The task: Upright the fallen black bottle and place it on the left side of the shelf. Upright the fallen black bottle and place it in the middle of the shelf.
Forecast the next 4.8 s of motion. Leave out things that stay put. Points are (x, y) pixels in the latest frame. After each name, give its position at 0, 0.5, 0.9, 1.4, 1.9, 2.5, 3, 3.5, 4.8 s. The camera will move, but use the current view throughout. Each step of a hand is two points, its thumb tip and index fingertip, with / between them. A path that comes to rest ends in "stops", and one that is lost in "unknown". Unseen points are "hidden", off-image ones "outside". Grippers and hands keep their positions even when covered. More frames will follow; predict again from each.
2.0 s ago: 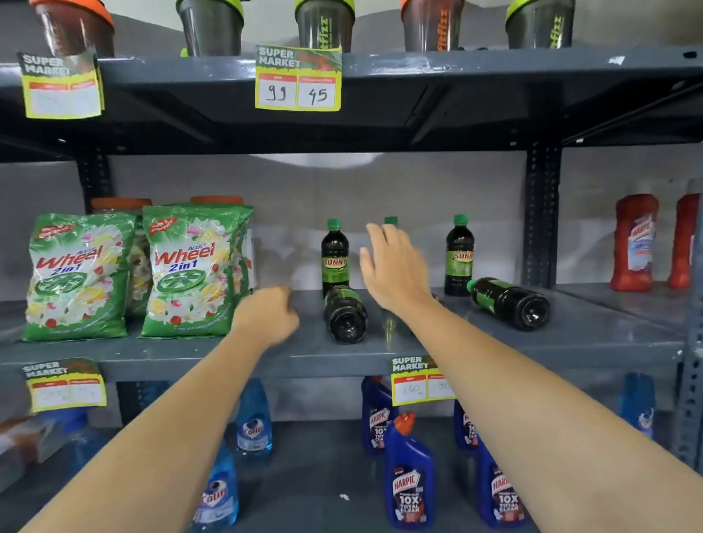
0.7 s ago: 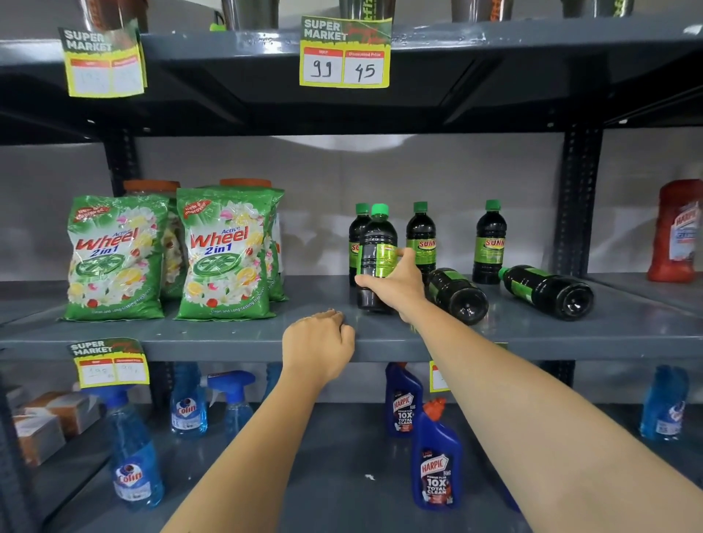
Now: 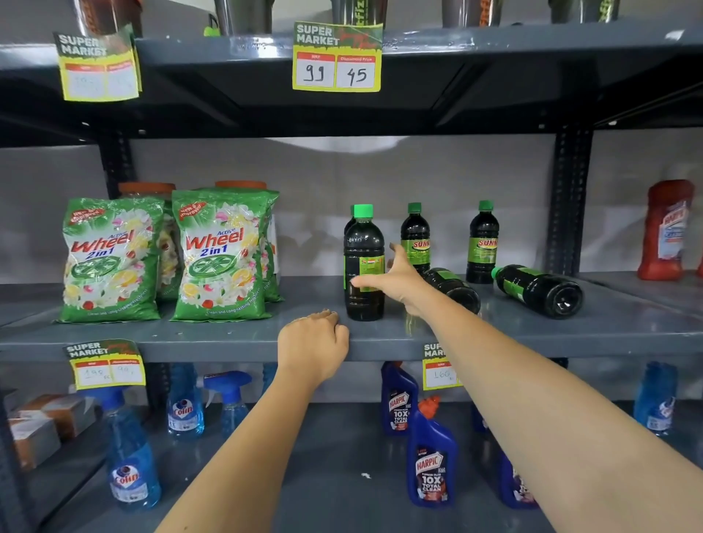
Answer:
black Sunny bottle with green cap: (451, 289) (451, 289) (451, 289) (451, 289) (451, 289) (451, 289) (451, 289) (451, 289) (452, 267)
left hand: (335, 322)/(333, 323) (336, 322)/(335, 324) (334, 323)/(334, 324) (335, 323)/(333, 325) (335, 322)/(333, 323) (335, 323)/(333, 326) (335, 324)/(334, 325) (334, 323)/(332, 327) (338, 322)/(341, 310)
right hand: (352, 283)/(390, 246) (350, 286)/(376, 257) (350, 286)/(369, 261) (353, 292)/(379, 268) (350, 296)/(373, 269) (346, 296)/(371, 268) (350, 304)/(373, 271) (348, 307)/(375, 273) (426, 259)/(450, 268)

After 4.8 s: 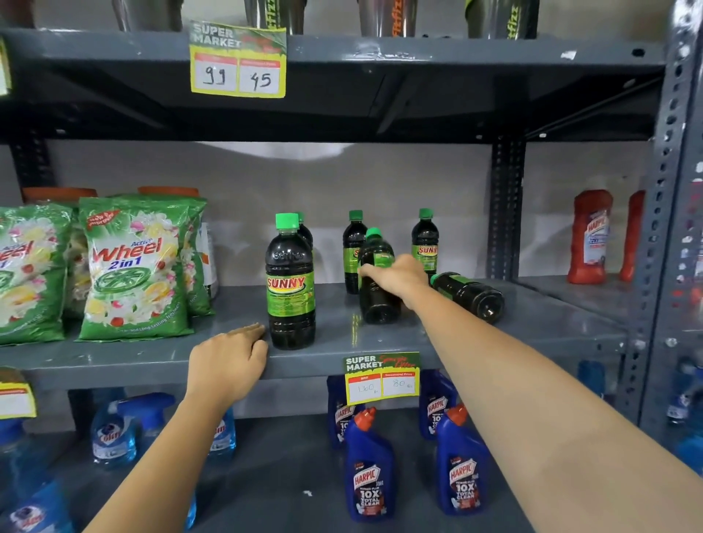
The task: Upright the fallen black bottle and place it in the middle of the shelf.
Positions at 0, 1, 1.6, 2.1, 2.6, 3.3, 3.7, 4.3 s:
right hand: (357, 268)/(383, 276) (359, 302)/(380, 273) (358, 311)/(379, 277) (353, 306)/(375, 281) (354, 305)/(378, 276) (347, 312)/(367, 289) (354, 323)/(367, 298) (357, 328)/(372, 292)

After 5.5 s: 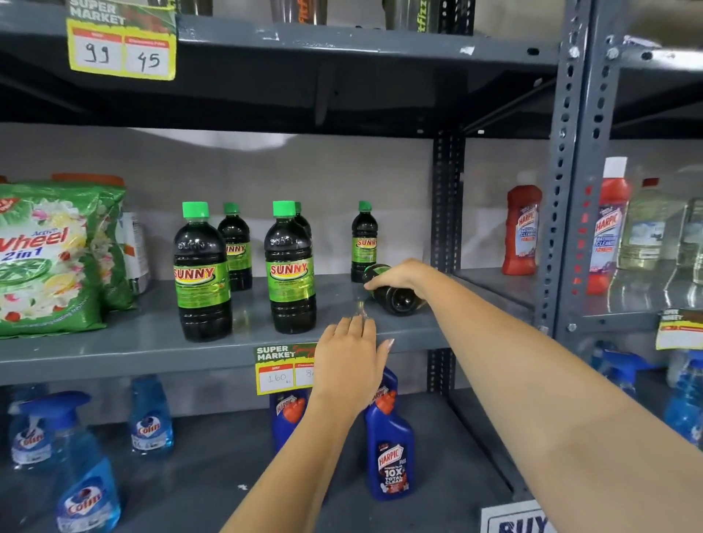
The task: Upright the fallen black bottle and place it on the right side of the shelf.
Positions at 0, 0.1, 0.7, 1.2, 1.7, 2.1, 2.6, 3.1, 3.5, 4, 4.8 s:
black Sunny bottle with green cap: (392, 289) (390, 289) (380, 257) (390, 261) stops
left hand: (388, 339)/(365, 324) (391, 340)/(365, 325) (390, 346)/(364, 322) (387, 346)/(365, 322) (383, 344)/(365, 326) (377, 339)/(364, 318) (376, 340)/(364, 319) (377, 340)/(366, 318) (377, 340)/(365, 319) (377, 339)/(365, 319) (354, 309)/(358, 289)
right hand: (364, 287)/(398, 278) (366, 289)/(397, 280) (366, 276)/(393, 261) (364, 294)/(401, 259) (370, 285)/(395, 264) (368, 288)/(394, 264) (366, 291)/(392, 263) (367, 293)/(393, 264) (364, 296)/(381, 272) (366, 299)/(382, 270) (374, 271)/(413, 244)

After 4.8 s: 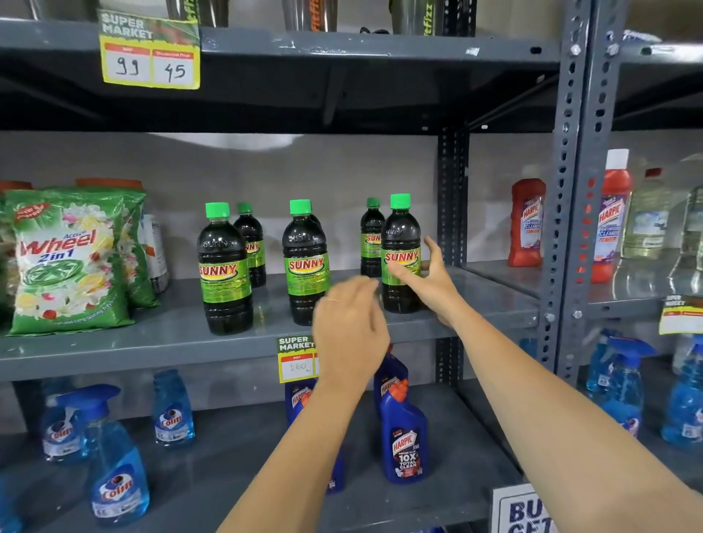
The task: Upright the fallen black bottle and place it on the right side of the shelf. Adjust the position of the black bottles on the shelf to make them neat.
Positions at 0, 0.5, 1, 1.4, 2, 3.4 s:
left hand: (370, 300)/(373, 281) (335, 291)/(300, 282) (344, 292)/(307, 278) (231, 256)/(205, 233) (246, 308)/(220, 275) (246, 309)/(220, 275)
right hand: (387, 264)/(422, 238) (379, 293)/(401, 266) (381, 295)/(405, 265) (353, 254)/(367, 238) (292, 305)/(325, 277) (287, 307)/(322, 273)

